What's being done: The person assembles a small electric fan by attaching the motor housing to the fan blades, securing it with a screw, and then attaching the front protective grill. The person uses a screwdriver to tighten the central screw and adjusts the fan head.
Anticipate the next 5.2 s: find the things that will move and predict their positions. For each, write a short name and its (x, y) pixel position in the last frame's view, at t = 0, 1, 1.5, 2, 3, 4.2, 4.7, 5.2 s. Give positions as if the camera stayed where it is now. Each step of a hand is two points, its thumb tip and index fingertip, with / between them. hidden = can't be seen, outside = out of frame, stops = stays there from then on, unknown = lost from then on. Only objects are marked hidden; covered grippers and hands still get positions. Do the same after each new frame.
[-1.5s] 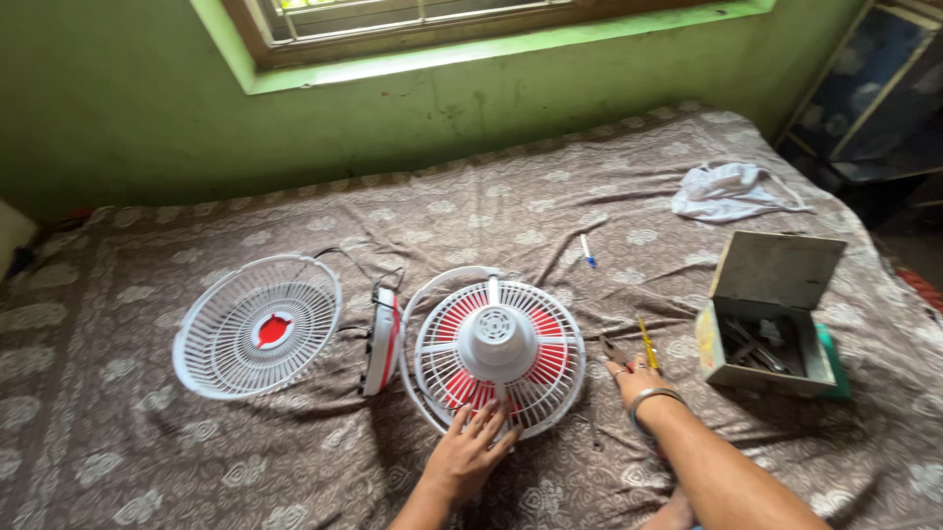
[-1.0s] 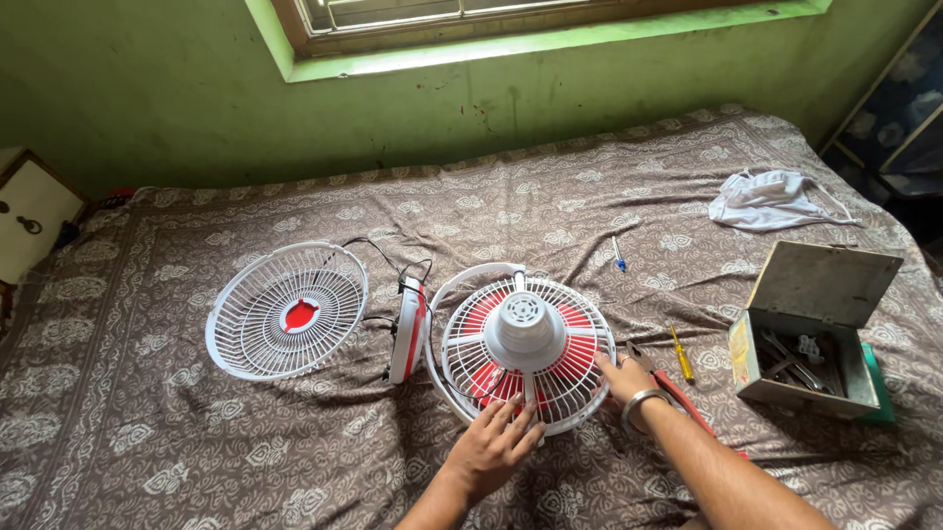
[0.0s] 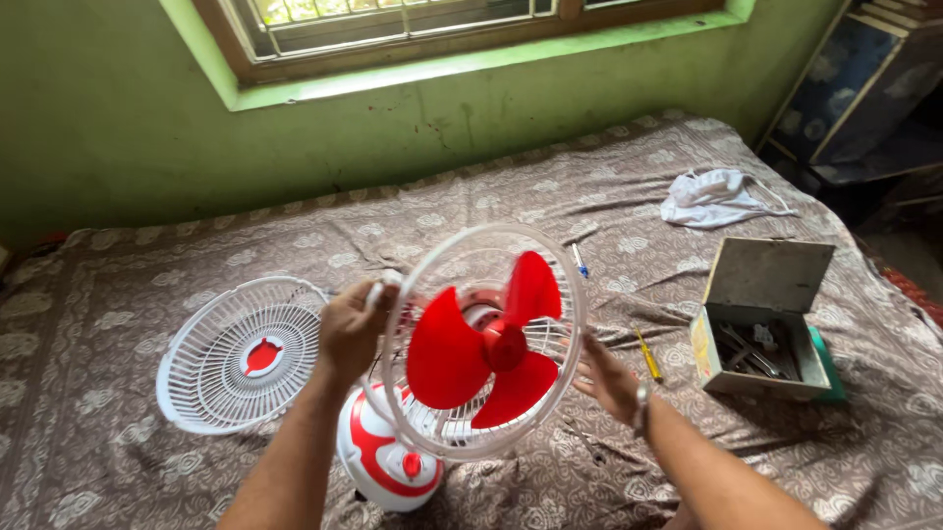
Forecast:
white and red electric fan: (479, 346) (461, 383) (461, 383) (461, 383) (461, 383) (445, 391) stops
white front grill with red center: (255, 355) (255, 355) (174, 298) (457, 318) (468, 349) (461, 356) stops
left hand: (390, 287)/(400, 304) (335, 347)/(304, 343) (210, 322)/(221, 319) (351, 371)/(379, 368) (382, 393)/(365, 371) (391, 404)/(384, 382) stops
right hand: (592, 334)/(571, 328) (571, 345)/(563, 371) (582, 334)/(588, 337) (585, 327)/(577, 304) (563, 361)/(565, 350) (486, 432)/(472, 351) (484, 418)/(484, 359) (483, 416)/(462, 365)

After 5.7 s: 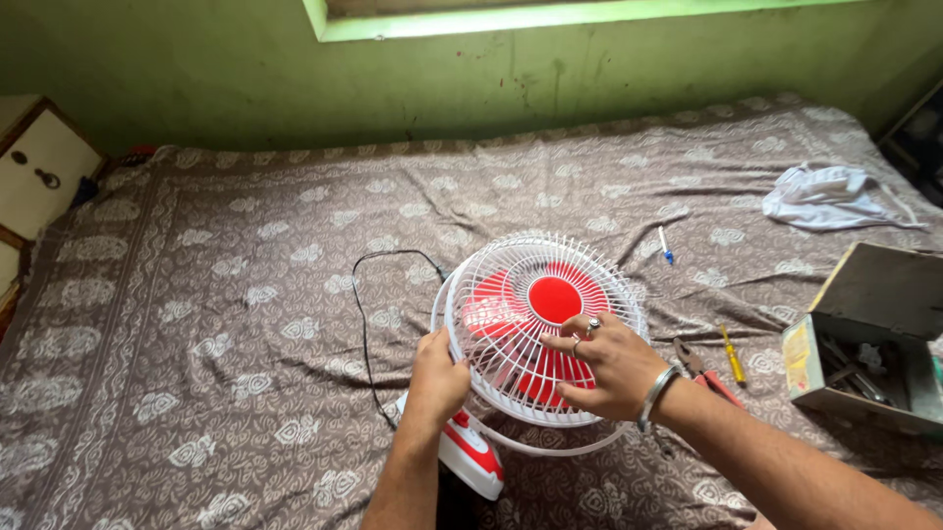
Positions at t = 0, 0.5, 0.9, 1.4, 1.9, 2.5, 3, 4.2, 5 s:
white and red electric fan: (536, 350) (538, 344) (536, 344) (539, 344) (546, 347) (545, 330) (541, 309) (531, 317) (528, 319)
white front grill with red center: (548, 321) (547, 316) (548, 315) (547, 315) (555, 318) (556, 300) (554, 287) (546, 300) (540, 302)
left hand: (464, 359)/(458, 328) (460, 355)/(441, 317) (463, 357)/(442, 317) (462, 355)/(447, 316) (466, 353)/(449, 316) (462, 313)/(450, 261) (472, 241)/(462, 223) (451, 348)/(450, 347) (515, 394)/(529, 395)
right hand: (559, 386)/(541, 334) (688, 321)/(666, 327) (648, 326)/(637, 331) (651, 328)/(643, 333) (661, 331)/(649, 314) (660, 328)/(643, 326) (627, 357)/(614, 352) (641, 355)/(623, 366) (625, 358)/(613, 367)

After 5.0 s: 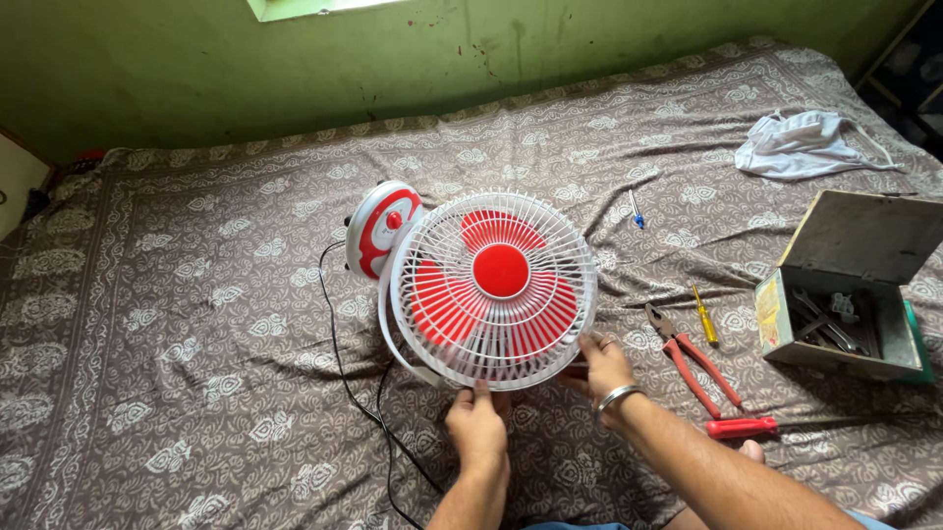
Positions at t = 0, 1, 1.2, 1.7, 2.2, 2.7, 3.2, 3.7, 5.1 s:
left hand: (478, 378)/(493, 378) (507, 372)/(520, 370) (504, 375)/(511, 372) (507, 374)/(519, 371) (524, 377)/(521, 365) (526, 376)/(519, 363) (512, 380)/(511, 379) (510, 382)/(508, 380) (505, 379)/(496, 373)
right hand: (585, 335)/(574, 344) (581, 325)/(570, 331) (577, 330)/(572, 336) (562, 359)/(549, 300) (560, 351)/(552, 316) (555, 342)/(556, 317) (581, 304)/(600, 280) (590, 303)/(576, 304) (582, 324)/(582, 304)

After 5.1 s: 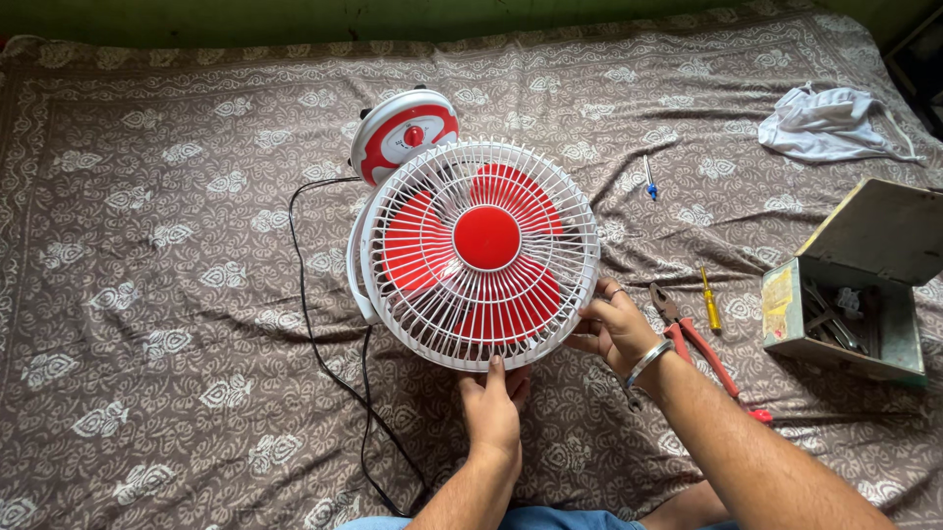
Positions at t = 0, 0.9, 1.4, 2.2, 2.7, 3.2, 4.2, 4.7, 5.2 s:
white and red electric fan: (477, 266) (450, 263) (440, 259) (489, 273) stops
white front grill with red center: (485, 249) (450, 253) (423, 249) (473, 259) stops
left hand: (492, 359)/(480, 349) (411, 365)/(408, 362) (342, 342)/(356, 325) (390, 328)/(414, 300) (387, 336)/(400, 338) (481, 376)/(477, 355) (486, 372)/(469, 362) (488, 372)/(473, 364) (459, 383)/(471, 365)
right hand: (583, 305)/(582, 282) (526, 340)/(528, 332) (624, 269)/(595, 275) (593, 280)/(570, 277) (581, 295)/(571, 277) (581, 298)/(571, 282) (570, 315)/(584, 270) (571, 314)/(586, 286) (579, 314)/(584, 287)

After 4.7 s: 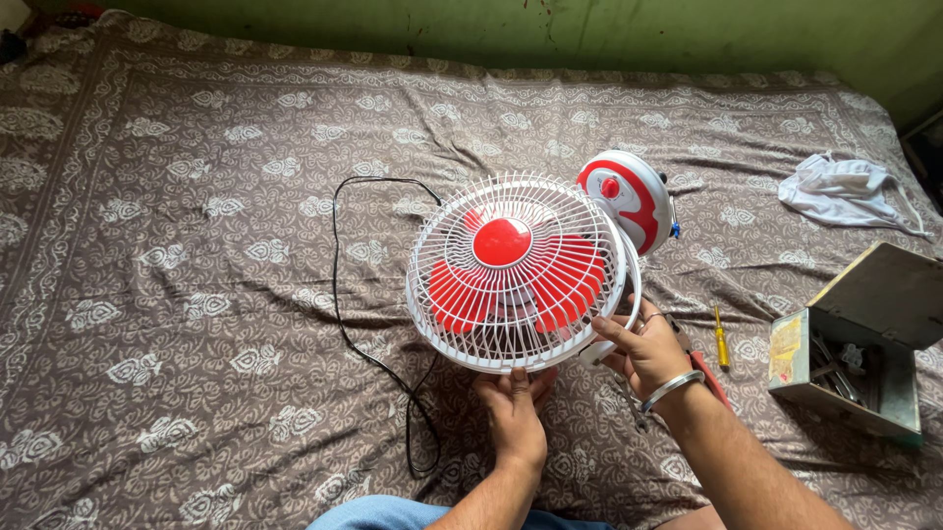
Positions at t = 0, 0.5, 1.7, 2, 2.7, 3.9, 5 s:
white front grill with red center: (508, 262) (510, 262) (510, 261) (514, 258) (516, 259) (526, 259) (536, 268)
left hand: (515, 366)/(498, 359) (487, 373)/(496, 360) (516, 367)/(500, 359) (526, 363)/(496, 347) (528, 364)/(504, 348) (419, 306)/(435, 330) (414, 289)/(445, 321)
right hand: (600, 322)/(614, 298) (608, 322)/(613, 298) (602, 326)/(607, 302) (587, 343)/(607, 290) (589, 344)/(611, 289) (601, 335)/(614, 283) (609, 349)/(619, 294)

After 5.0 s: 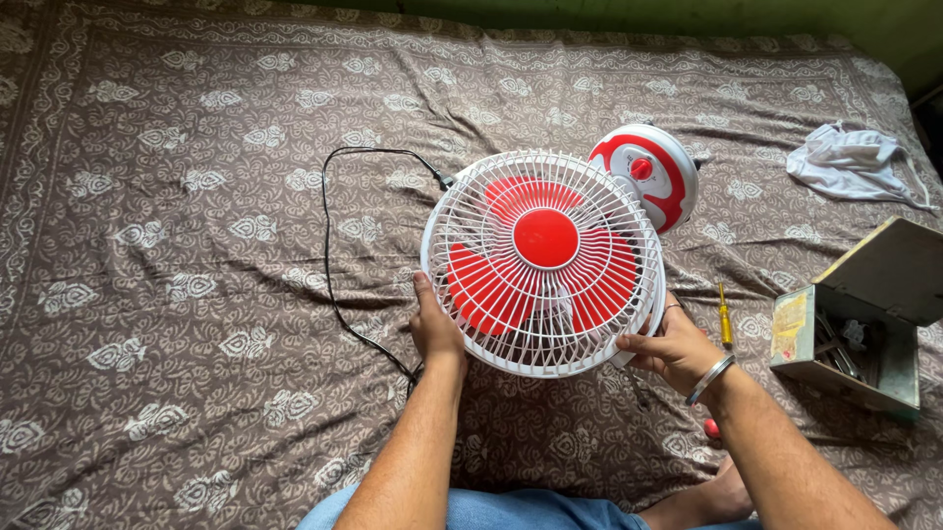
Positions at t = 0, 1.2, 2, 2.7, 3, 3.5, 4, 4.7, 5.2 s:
left hand: (414, 277)/(446, 310) (422, 309)/(424, 315) (410, 311)/(439, 335) (422, 320)/(442, 311) (509, 358)/(532, 348) (551, 356)/(571, 372) (557, 355)/(572, 375) (529, 362)/(559, 375) (510, 360)/(536, 373)

